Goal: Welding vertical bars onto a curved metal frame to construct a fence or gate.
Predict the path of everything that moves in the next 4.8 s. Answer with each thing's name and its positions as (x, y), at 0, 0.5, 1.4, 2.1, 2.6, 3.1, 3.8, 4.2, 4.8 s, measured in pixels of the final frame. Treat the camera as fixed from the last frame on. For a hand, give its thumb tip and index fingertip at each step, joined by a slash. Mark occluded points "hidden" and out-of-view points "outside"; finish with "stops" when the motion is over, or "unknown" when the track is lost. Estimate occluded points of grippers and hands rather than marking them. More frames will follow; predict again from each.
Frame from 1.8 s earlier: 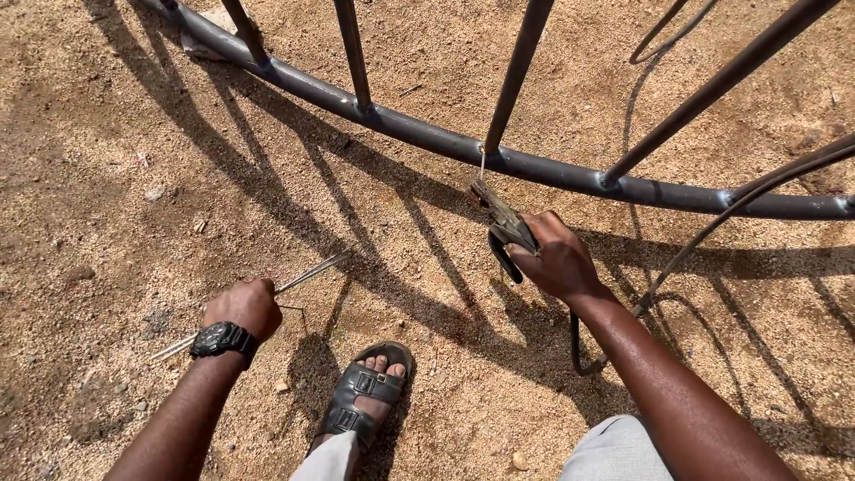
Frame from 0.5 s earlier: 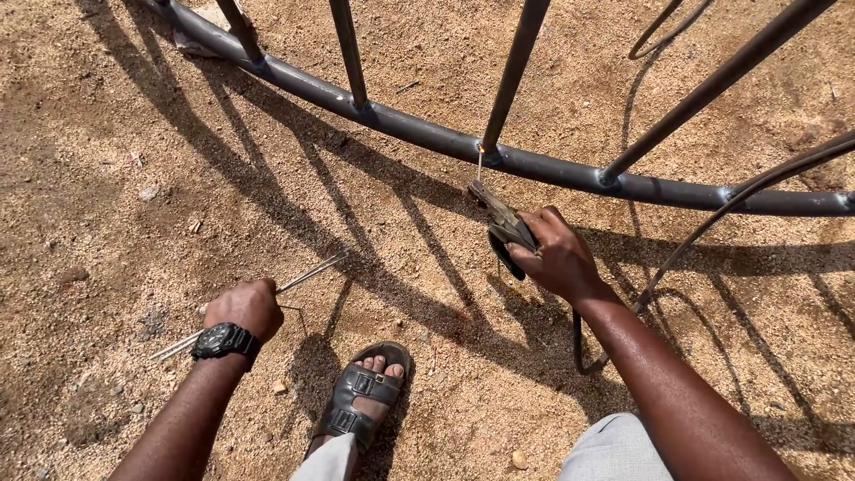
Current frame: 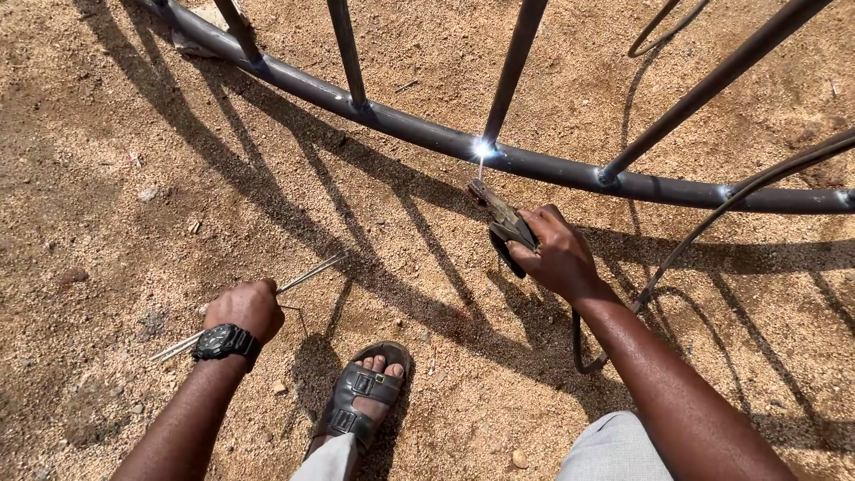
welding electrode holder with electrode and cable: (508, 222) (523, 223) (515, 236) (503, 225) (504, 222) (506, 222) (501, 225) (499, 223) (526, 212)
right hand: (515, 246)/(525, 213) (519, 247)/(533, 219) (525, 233)/(514, 233) (475, 225)/(487, 230) (476, 223)/(487, 229) (481, 225)/(490, 224) (477, 226)/(487, 228) (475, 224)/(485, 225) (504, 227)/(541, 211)

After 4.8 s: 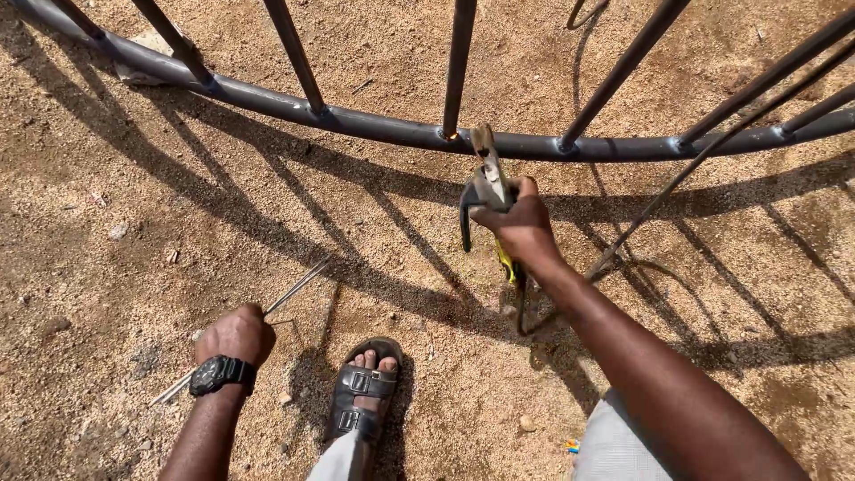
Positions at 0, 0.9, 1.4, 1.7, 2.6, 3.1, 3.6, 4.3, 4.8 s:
welding electrode holder with electrode and cable: (493, 191) (505, 200) stops
right hand: (474, 208)/(507, 188) (514, 220)/(514, 186) (515, 219)/(517, 186) (518, 217)/(517, 182) stops

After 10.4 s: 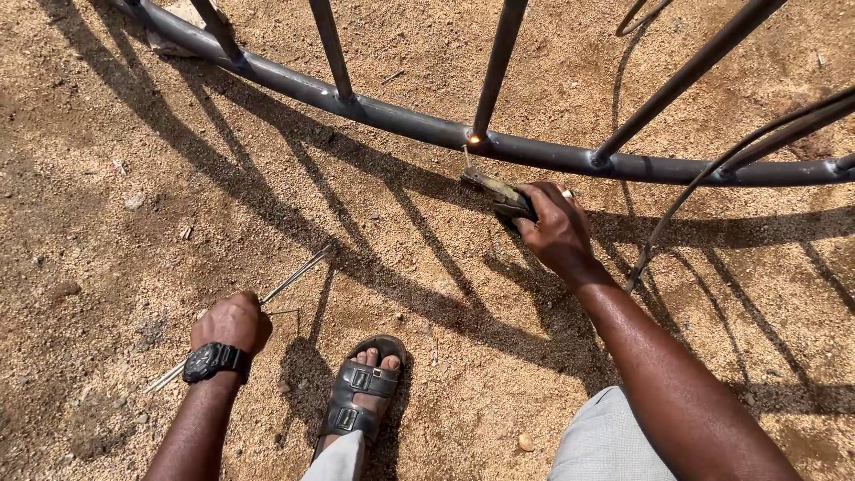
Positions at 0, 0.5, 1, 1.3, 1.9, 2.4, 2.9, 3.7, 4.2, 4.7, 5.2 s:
welding electrode holder with electrode and cable: (508, 198) (516, 196) (512, 192) (488, 217) (363, 169) (360, 153) (355, 149) (376, 150) stops
bunch of thin welding rods: (238, 319) (238, 321) (246, 321) (256, 321) (273, 321) (270, 343) (274, 338) (258, 344) (269, 339) stops
left hand: (250, 312)/(252, 317) (250, 313)/(252, 318) (253, 317)/(254, 322) (264, 314)/(268, 317) (274, 313)/(279, 315) (271, 335)/(275, 337) (274, 331)/(279, 333) (261, 334)/(267, 334) (269, 329)/(274, 329) (272, 332)/(277, 332) (274, 333)/(278, 337)
right hand: (518, 218)/(521, 189) (526, 215)/(525, 189) (526, 212)/(527, 183) (497, 241)/(503, 203) (380, 201)/(382, 168) (372, 178)/(370, 136) (371, 176)/(374, 135) (398, 181)/(395, 136) (392, 181)/(389, 137) stops

